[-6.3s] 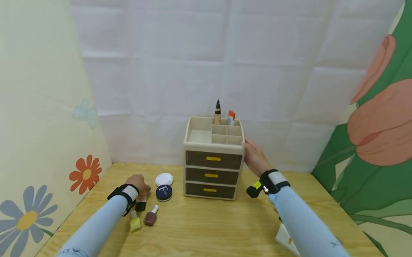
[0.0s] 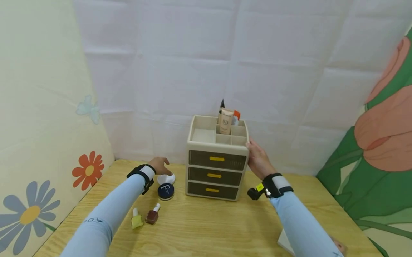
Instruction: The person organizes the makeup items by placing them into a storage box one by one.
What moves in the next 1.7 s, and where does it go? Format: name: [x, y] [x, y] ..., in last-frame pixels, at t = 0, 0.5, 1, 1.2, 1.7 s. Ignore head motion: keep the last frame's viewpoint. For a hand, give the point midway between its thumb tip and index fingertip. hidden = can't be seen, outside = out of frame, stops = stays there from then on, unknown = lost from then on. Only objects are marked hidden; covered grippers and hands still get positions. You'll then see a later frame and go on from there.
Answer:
left hand: [178, 170] [181, 176] stops

